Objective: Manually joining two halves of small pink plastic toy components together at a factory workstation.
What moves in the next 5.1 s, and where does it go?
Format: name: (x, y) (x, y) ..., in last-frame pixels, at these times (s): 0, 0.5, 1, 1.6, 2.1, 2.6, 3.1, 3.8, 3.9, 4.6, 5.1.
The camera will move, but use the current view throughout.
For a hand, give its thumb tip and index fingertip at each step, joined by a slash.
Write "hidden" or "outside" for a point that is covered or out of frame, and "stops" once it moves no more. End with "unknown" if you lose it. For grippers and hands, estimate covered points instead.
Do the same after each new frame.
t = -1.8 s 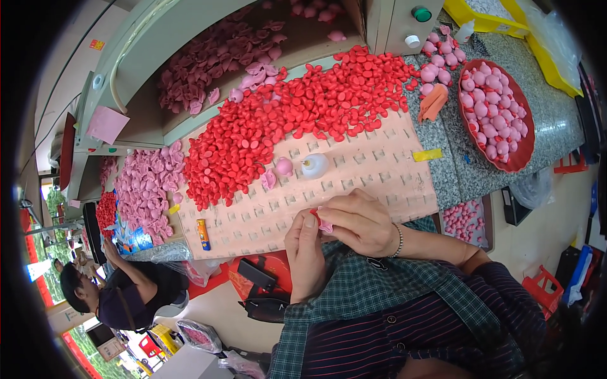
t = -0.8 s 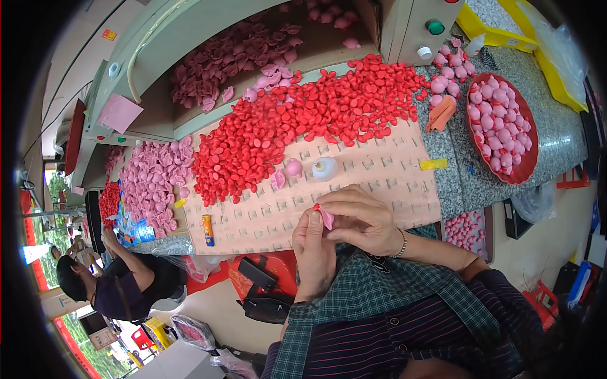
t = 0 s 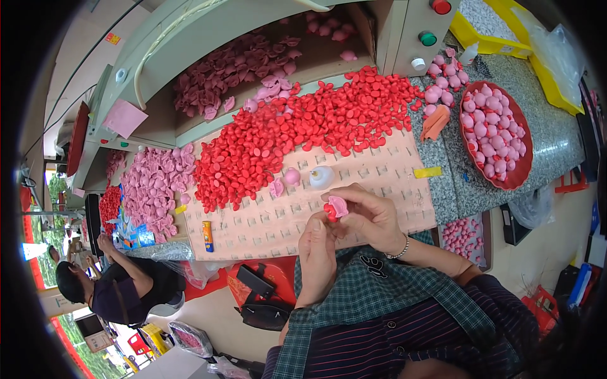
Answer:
pink toy half with red feet: (336, 208) (365, 192) (365, 185) (355, 193) (350, 198) (348, 199) stops
white glue bottle with yellow nozzle: (321, 177) (321, 177) (321, 202) (298, 216) (303, 226) (305, 225) (305, 226) (300, 226) stops
left hand: (316, 222)/(333, 214) (327, 185)/(302, 166) (323, 208)/(305, 184) (297, 221)/(294, 200) (296, 225)/(294, 214) (300, 225)/(297, 211) (303, 221)/(294, 214) (301, 217)/(294, 214) (300, 216)/(293, 214) stops
right hand: (341, 224)/(334, 196) (380, 190)/(359, 176) (381, 181)/(356, 169) (372, 189)/(345, 179) (366, 194)/(341, 184) unknown

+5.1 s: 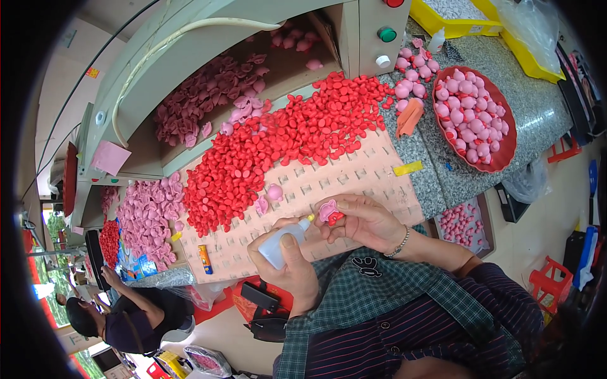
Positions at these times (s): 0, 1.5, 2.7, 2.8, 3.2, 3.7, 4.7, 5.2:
white glue bottle with yellow nozzle: (283, 243) (290, 252) (291, 253) (292, 253) (290, 254) (294, 252) (294, 248) (293, 247)
left hand: (285, 232)/(275, 233) (298, 239)/(282, 239) (302, 239)/(283, 242) (302, 239)/(283, 241) (301, 239)/(282, 243) (306, 239)/(286, 241) (296, 240)/(286, 237) (295, 238)/(285, 236)
right hand: (342, 201)/(320, 206) (343, 202)/(322, 192) unknown

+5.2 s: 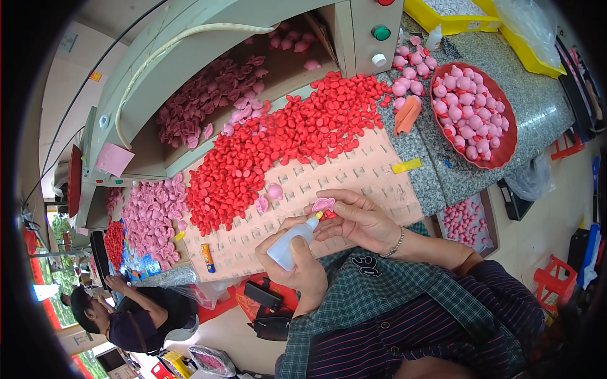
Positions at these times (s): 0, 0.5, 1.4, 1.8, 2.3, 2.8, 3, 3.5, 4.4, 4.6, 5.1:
pink toy half with red feet: (324, 207) (325, 205) (325, 205) (326, 205) (326, 202) (326, 200) (325, 201) (326, 200) (329, 194) stops
white glue bottle with yellow nozzle: (291, 244) (294, 243) (297, 244) (299, 245) stops
left hand: (293, 236)/(284, 234) (297, 234)/(285, 232) (304, 235)/(289, 233) (308, 235)/(291, 233) (318, 237)/(297, 235) (316, 233)/(295, 233) (319, 234)/(299, 232) (311, 237)/(291, 236) stops
right hand: (339, 203)/(317, 194) (339, 203)/(318, 192) (340, 202)/(320, 191) (340, 202)/(319, 190) (341, 200)/(322, 188) (340, 200)/(321, 188) (341, 199)/(321, 188) (343, 198)/(321, 187) (346, 193)/(327, 179) stops

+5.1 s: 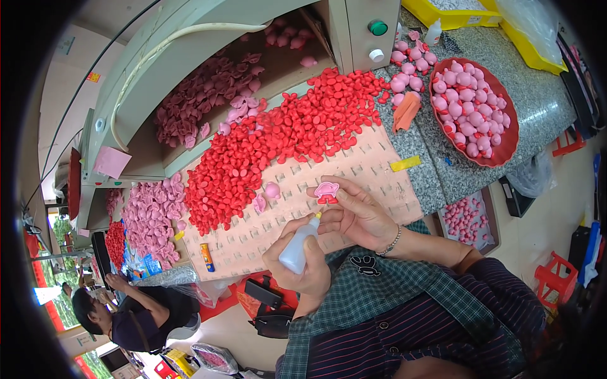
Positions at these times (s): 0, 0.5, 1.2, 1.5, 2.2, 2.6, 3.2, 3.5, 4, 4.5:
pink toy half with red feet: (327, 192) (332, 187) (367, 182) (364, 184) (345, 205) (332, 222) (324, 228) (323, 234) (320, 235) (318, 235)
white glue bottle with yellow nozzle: (298, 247) (272, 232) (306, 185) stops
pink toy half shell: (259, 204) (259, 204) (259, 204) (259, 204) (263, 217) (268, 222) (312, 236) (315, 236) (311, 236) (310, 236)
left hand: (311, 235)/(289, 235) (257, 235)/(258, 224) (320, 182)/(302, 173) (316, 194)/(293, 179) (269, 222)/(259, 217) (274, 229)/(262, 215) (315, 246)/(305, 225) (316, 245)/(314, 225) (314, 247)/(312, 227) (307, 248)/(310, 228)
right hand: (343, 191)/(324, 177) (348, 185)/(329, 170) (383, 180)/(366, 162) (380, 183)/(360, 165) (360, 203)/(340, 185) (347, 216)/(323, 209) (337, 228)/(313, 219) (331, 232)/(308, 222) (327, 232)/(305, 225) (326, 232)/(304, 224)

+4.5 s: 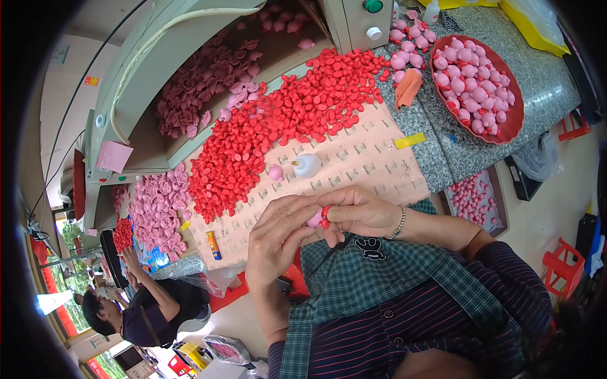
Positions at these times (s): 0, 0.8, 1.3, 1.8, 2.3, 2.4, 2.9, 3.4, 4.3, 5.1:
pink toy half shell: (314, 217) (311, 213) (315, 214) (320, 210) (325, 207) (327, 205) (330, 223) (326, 224) (321, 225) (317, 221)
left hand: (311, 230)/(313, 208) (314, 223)/(314, 201) (318, 215)/(316, 199) (321, 214)/(318, 200) (328, 216)/(324, 195) (322, 215)/(306, 199) (325, 228)/(315, 226) (328, 233)/(314, 217) (326, 232)/(311, 218) (297, 217)/(316, 207)
right hand: (330, 213)/(308, 205) (328, 208)/(308, 199) (329, 206)/(309, 201) (330, 201)/(311, 199) (333, 213)/(317, 206) (334, 212)/(318, 200) (340, 231)/(323, 210) (333, 233)/(319, 218) (334, 227)/(325, 222) (328, 220)/(310, 211)

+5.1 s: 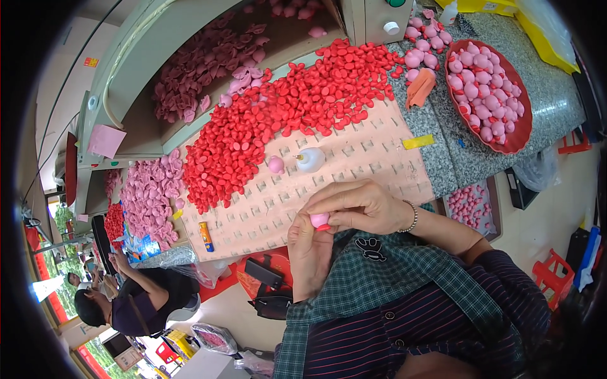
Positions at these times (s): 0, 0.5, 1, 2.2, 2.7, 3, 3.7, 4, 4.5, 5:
pink toy half with red feet: (322, 224) (328, 208) (328, 208) (317, 218) (314, 223) (318, 216) (334, 215) stops
pink toy half shell: (319, 219) (324, 203) (325, 205) (318, 211) (319, 218) (319, 211) (330, 208) (329, 204) (328, 211) (333, 213)
left hand: (298, 213)/(318, 204) (306, 218)/(311, 211) (325, 220)/(314, 215) (315, 225)/(307, 223) (311, 224)/(304, 222) (313, 221)/(305, 221) (324, 221)/(316, 219) (331, 219)/(313, 205) (337, 219)/(312, 209) (335, 215)/(320, 211)
right hand: (331, 219)/(313, 208) (336, 210)/(322, 196) (336, 214)/(320, 197) (331, 218)/(314, 203) (331, 225)/(321, 212) (335, 212)/(323, 202) (351, 199)/(336, 198) (345, 202)/(333, 193) (345, 217)/(331, 198) (340, 227)/(329, 205)

